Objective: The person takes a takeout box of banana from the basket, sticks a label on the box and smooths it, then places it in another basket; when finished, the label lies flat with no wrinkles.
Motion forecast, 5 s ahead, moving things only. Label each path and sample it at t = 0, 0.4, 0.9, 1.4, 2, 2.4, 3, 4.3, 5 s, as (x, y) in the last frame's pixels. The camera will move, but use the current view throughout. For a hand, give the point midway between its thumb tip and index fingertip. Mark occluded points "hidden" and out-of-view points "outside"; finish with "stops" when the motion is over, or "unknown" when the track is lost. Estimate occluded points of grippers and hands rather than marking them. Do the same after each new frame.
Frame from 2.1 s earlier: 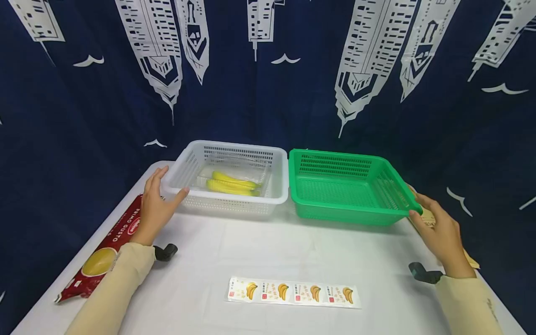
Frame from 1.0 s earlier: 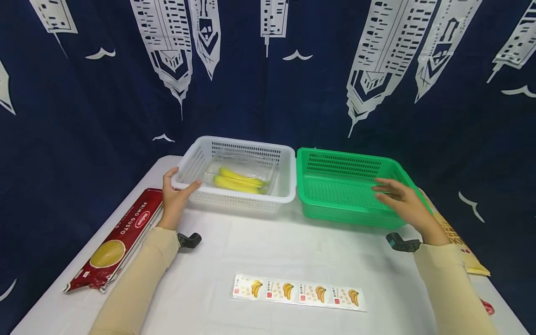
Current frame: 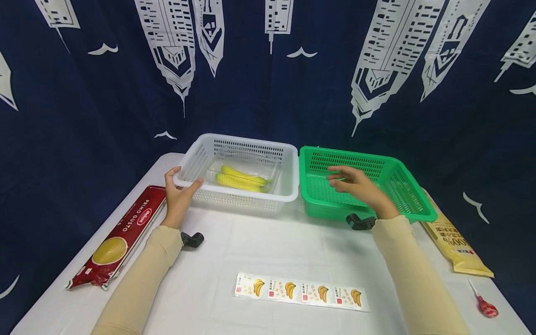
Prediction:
clear plastic box of bananas: (244, 173) (244, 173) (244, 173) (244, 173) (244, 173) (244, 173) (242, 172) (247, 153) (258, 164)
right hand: (335, 175) (322, 172) (304, 166) (289, 162) (277, 162) (275, 166) (268, 168) (280, 155) (298, 165)

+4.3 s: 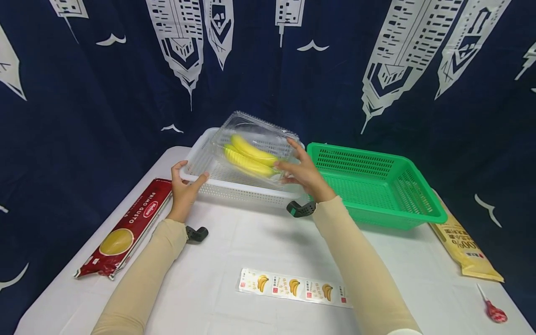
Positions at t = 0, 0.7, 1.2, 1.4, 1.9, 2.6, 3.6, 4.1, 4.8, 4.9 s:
clear plastic box of bananas: (254, 149) (265, 160) (277, 178) (282, 186) (291, 207) (300, 233) (308, 238) stops
left hand: (202, 168) (202, 168) (202, 167) (202, 168) (202, 167) (202, 168) (202, 167) (201, 167) (211, 167) (217, 171)
right hand: (287, 152) (306, 162) (323, 181) (328, 189) (337, 207) (347, 234) (351, 236) (353, 233) stops

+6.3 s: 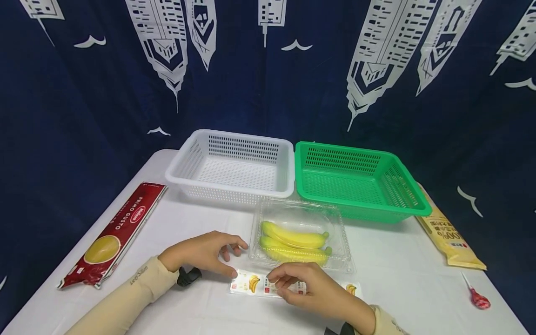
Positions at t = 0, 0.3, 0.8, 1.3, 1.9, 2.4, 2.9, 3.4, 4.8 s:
left hand: (248, 264) (242, 277) (233, 288) (241, 289) (248, 291) (245, 290) (234, 288) (232, 284) (268, 218)
right hand: (279, 285) (269, 296) (257, 291) (257, 295) (256, 299) (258, 292) (270, 292) (267, 295) (269, 278)

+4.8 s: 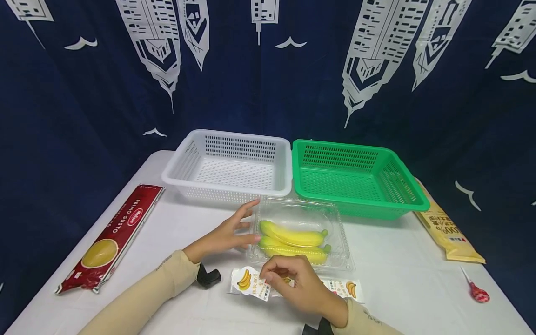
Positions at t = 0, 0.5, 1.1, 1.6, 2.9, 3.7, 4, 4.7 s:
banana label sticker: (252, 283) (261, 271) (277, 258) (290, 235) (302, 225) stops
right hand: (268, 277) (273, 265) (285, 252) (299, 233) (312, 221) (310, 221) (311, 220) (307, 226)

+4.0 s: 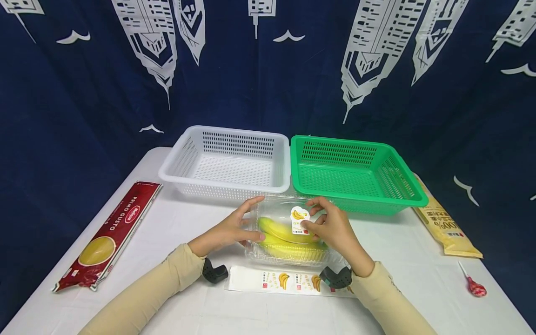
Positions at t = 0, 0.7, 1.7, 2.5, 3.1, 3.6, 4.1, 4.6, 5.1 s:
banana label sticker: (301, 221) (300, 221) (300, 221) (300, 221) (300, 221) (300, 221) (300, 221) (302, 225) (309, 228)
right hand: (310, 216) (305, 222) (327, 215) (411, 182) (443, 189) (423, 190) stops

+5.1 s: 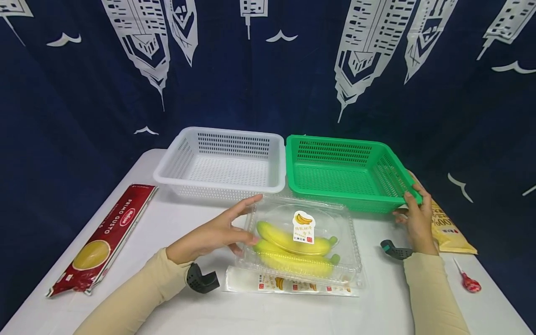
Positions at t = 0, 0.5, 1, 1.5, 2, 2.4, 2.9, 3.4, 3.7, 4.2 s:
clear plastic box of bananas: (298, 239) (307, 210) (323, 183) (334, 168) (341, 159) (342, 162) (341, 171) stops
banana label sticker: (304, 227) (311, 197) (325, 170) (338, 154) (343, 147) (345, 151) (346, 161) (346, 164) stops
left hand: (265, 218) (271, 189) (286, 164) (301, 150) (310, 145) (317, 148) (324, 154) (325, 155) (324, 156) (326, 162)

